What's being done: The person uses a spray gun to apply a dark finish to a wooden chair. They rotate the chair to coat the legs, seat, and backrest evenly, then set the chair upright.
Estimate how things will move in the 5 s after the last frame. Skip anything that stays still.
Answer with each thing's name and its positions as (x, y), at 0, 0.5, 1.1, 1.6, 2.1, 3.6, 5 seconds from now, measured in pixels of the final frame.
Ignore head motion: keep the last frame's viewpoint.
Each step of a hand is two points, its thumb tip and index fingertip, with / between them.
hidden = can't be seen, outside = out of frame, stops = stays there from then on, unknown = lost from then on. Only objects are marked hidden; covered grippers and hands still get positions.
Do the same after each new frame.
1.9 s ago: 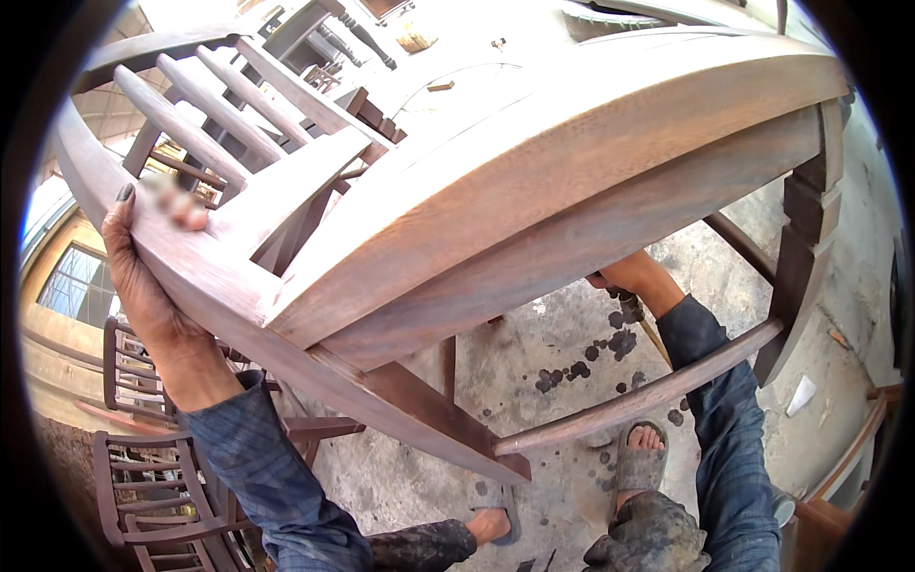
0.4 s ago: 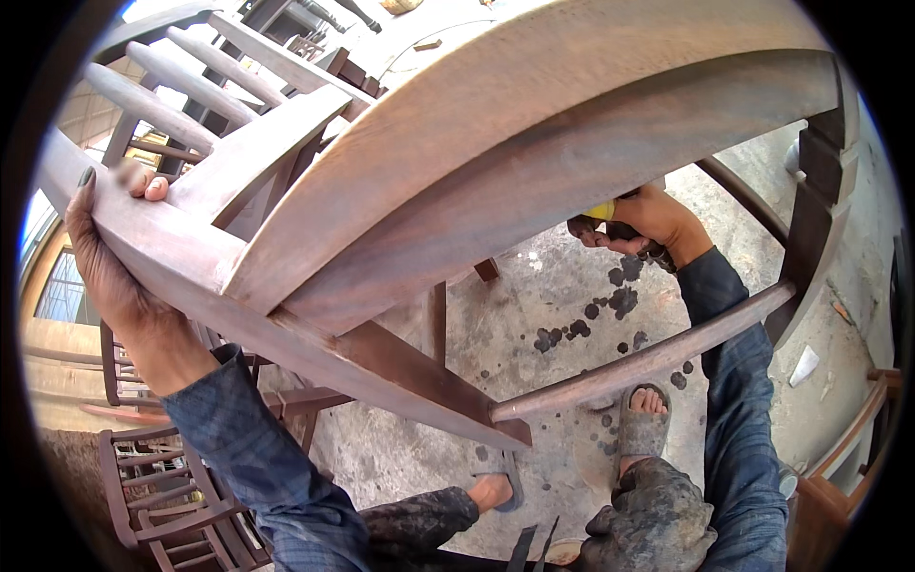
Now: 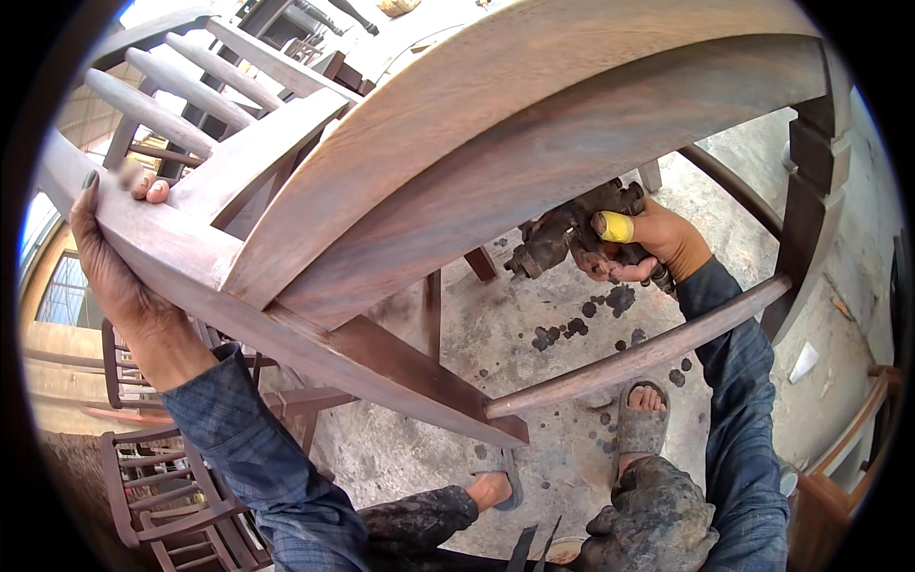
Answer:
wooden slat-back chair: (436, 214) (439, 213) (432, 218) (427, 224) (445, 209) (449, 199) (424, 124)
spray gun with black cup: (575, 229) (570, 237) (579, 221) (564, 260) (603, 247) (614, 203) (699, 261)
left hand: (98, 185)/(124, 179) (95, 190)/(123, 182) (93, 192)/(122, 181) (97, 185)/(128, 170) (90, 199)/(130, 159) (89, 207)/(128, 165) (109, 176)/(139, 153)
right hand: (586, 218)/(578, 238) (580, 232)/(567, 243) (548, 213)/(550, 222) (549, 277)/(553, 244) (590, 274)/(595, 238) (595, 215)/(600, 185) (676, 284)/(677, 278)

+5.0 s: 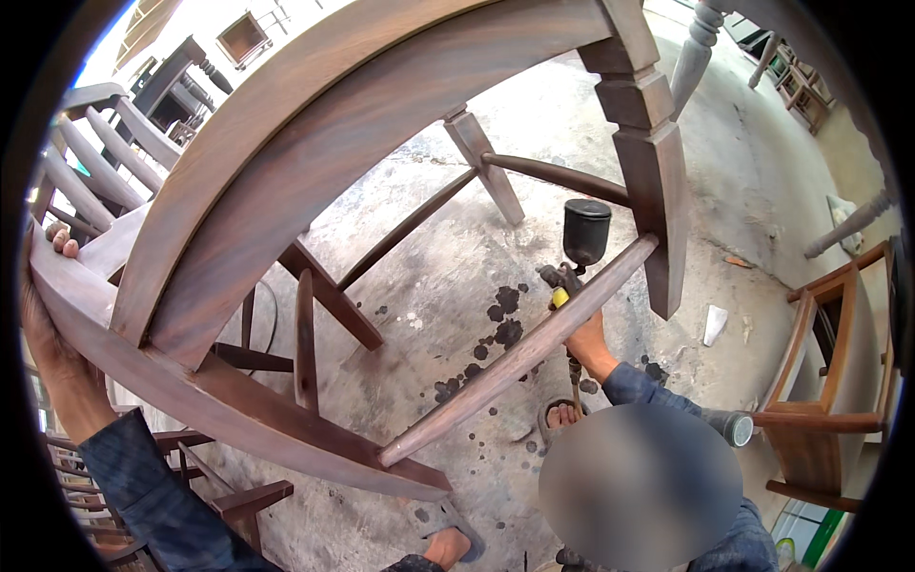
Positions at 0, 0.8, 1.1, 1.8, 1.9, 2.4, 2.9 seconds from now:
wooden slat-back chair: (286, 200) (283, 176) (287, 176) (281, 179) (287, 177) (283, 178) (284, 185)
spray gun with black cup: (573, 272) (588, 238) (591, 252) (591, 231) (592, 243) (598, 236) (622, 303)
right hand: (557, 300)/(557, 295) (571, 264)/(568, 267) (577, 275)/(575, 277) (573, 256)/(567, 261) (580, 265)/(577, 268) (582, 264)/(577, 268) (620, 322)/(615, 319)

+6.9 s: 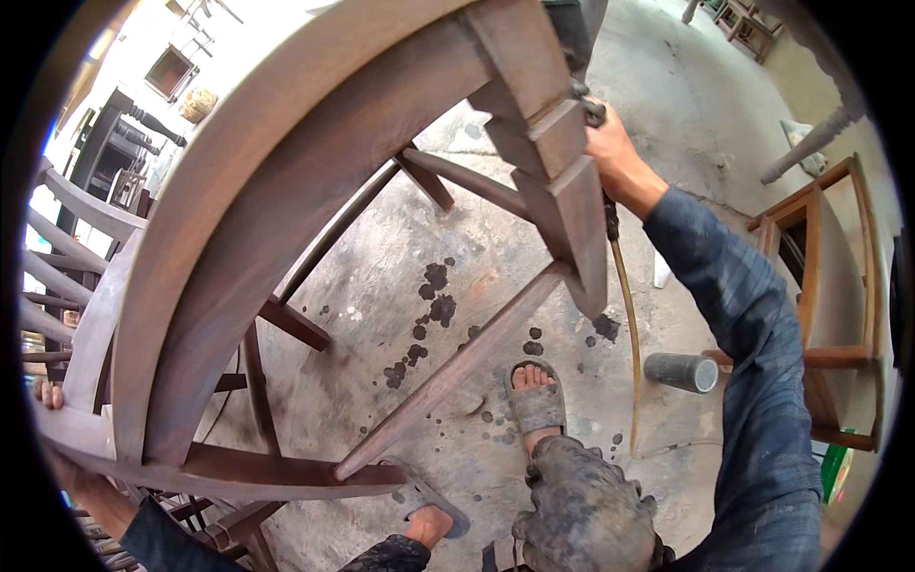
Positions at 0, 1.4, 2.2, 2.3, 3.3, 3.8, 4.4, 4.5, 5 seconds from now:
wooden slat-back chair: (250, 243) (221, 203) (217, 208) (216, 207) (227, 195) (226, 199) (245, 206) (242, 206) (251, 195)
spray gun with black cup: (583, 97) (775, 352) (767, 345) (774, 342) (746, 369) (677, 416) (787, 405) (819, 390) (767, 407)
right hand: (551, 109)/(545, 110) (762, 384)/(745, 361) (751, 385)/(747, 334) (758, 383)/(755, 331) (726, 407)/(721, 362) (661, 453)/(674, 412) (731, 474)/(760, 392) (757, 471)/(790, 374) (726, 467)/(744, 392)

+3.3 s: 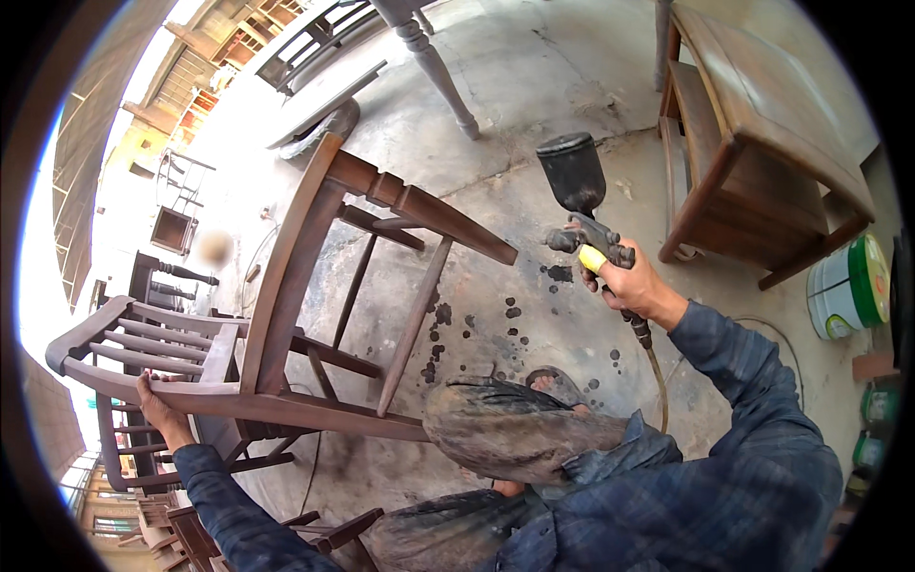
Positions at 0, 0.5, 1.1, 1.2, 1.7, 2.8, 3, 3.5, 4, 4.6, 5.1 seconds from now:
wooden slat-back chair: (279, 286) (279, 289) (292, 283) (291, 283) (293, 279) (273, 299) (277, 297) (281, 292) (278, 294) (279, 301) (274, 323)
spray gun with black cup: (588, 229) (582, 292) (500, 217) (478, 198) (506, 228) (568, 263) (588, 272) (511, 187) (422, 266) (445, 218) (376, 374)
right hand: (587, 260)/(565, 236) (586, 324)/(580, 291) (502, 268)/(482, 224) (479, 250)/(461, 206) (506, 269)/(488, 230) (571, 297)/(560, 268) (586, 304)/(580, 277) (509, 234)/(495, 194) (439, 317)/(414, 272) (454, 274)/(435, 227) (414, 423)/(378, 396)

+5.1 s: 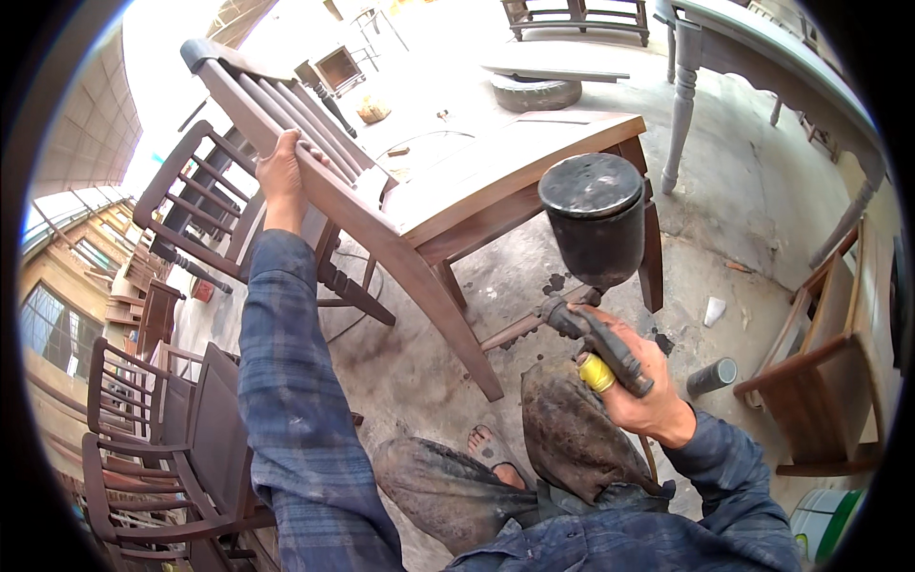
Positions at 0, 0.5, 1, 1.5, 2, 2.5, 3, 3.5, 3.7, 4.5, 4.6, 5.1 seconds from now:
wooden slat-back chair: (465, 200) (480, 200) (483, 194) (469, 201) (480, 195) (485, 190) (481, 189) (483, 187) (487, 188) (477, 198) stops
spray gun with black cup: (593, 307) (637, 281) (714, 253) (606, 313) (648, 288) (721, 249) (725, 244) (732, 227) (741, 211) (645, 256) (621, 269) (600, 271)
right hand: (588, 367)/(581, 325) (623, 337)/(621, 304) (689, 292)/(695, 254) (601, 371)/(594, 343) (630, 338)/(630, 300) (694, 280)/(700, 244) (702, 274)/(705, 243) (716, 257)/(711, 223) (726, 237)/(719, 204) (627, 313)/(625, 270) (607, 330)/(603, 292) (589, 333)/(583, 286)

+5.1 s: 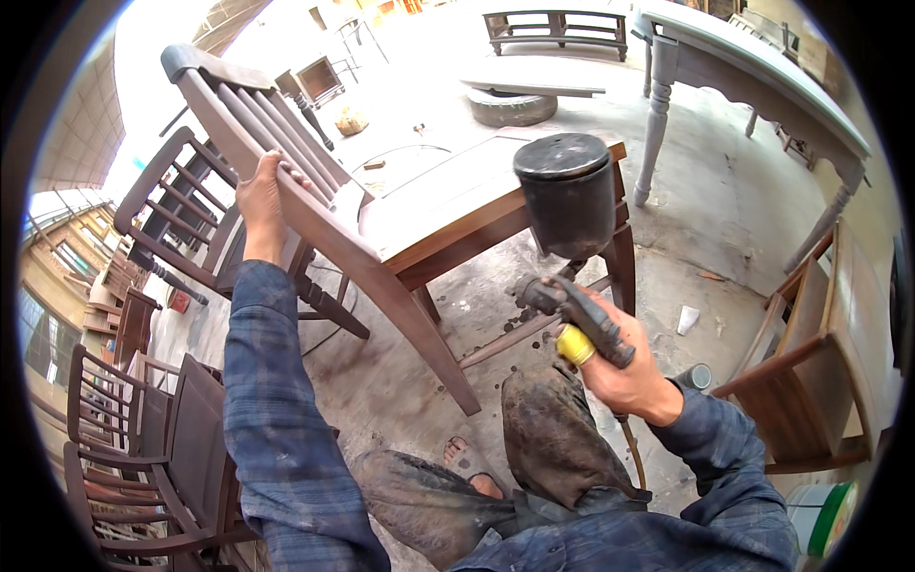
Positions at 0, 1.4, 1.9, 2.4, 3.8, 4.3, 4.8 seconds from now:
wooden slat-back chair: (450, 217) (463, 213) (458, 218) (465, 212) (430, 223) (437, 221) (451, 220)
spray gun with black cup: (569, 283) (650, 264) (637, 264) (668, 246) (494, 336) (515, 329) (608, 284)
right hand: (560, 343)/(553, 299) (633, 307)/(634, 264) (619, 306)/(620, 265) (643, 283)/(646, 244) (498, 404)/(479, 359) (517, 389)/(500, 347) (591, 334)/(588, 289)

